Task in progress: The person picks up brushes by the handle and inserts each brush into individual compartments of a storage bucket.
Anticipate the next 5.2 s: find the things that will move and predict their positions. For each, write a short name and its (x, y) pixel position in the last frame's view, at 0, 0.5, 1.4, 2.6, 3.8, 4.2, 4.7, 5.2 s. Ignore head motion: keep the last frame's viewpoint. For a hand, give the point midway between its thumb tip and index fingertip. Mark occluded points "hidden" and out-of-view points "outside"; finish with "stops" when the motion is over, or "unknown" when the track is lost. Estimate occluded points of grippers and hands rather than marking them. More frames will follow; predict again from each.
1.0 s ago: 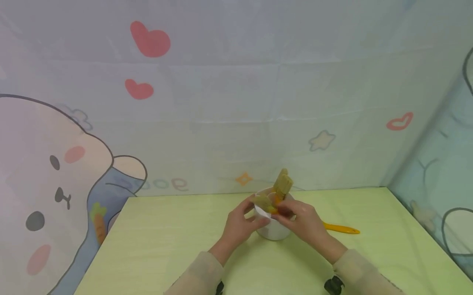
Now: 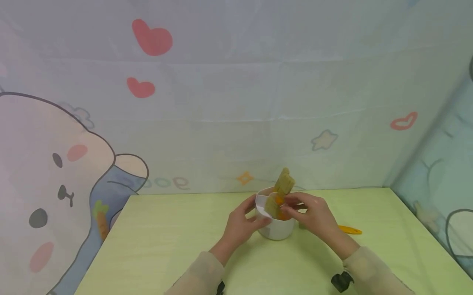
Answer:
left hand: (261, 203) (260, 202) (261, 217) (262, 209) (270, 218) (270, 216) (266, 211) (264, 208)
right hand: (280, 202) (289, 203) (305, 207) (317, 222) stops

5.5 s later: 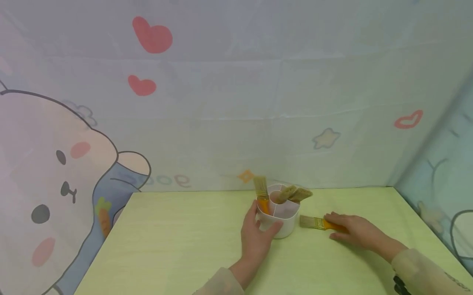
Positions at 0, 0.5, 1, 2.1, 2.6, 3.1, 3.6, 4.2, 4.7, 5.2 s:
orange-handled paintbrush: (328, 225) (327, 226) (328, 226) (317, 219) (289, 205) (280, 201) (278, 203) (278, 206) (280, 208) (284, 213)
right hand: (321, 221) (321, 221) (322, 221) (310, 216) (284, 203) (278, 198) (276, 202) (274, 203) (278, 203) (286, 203)

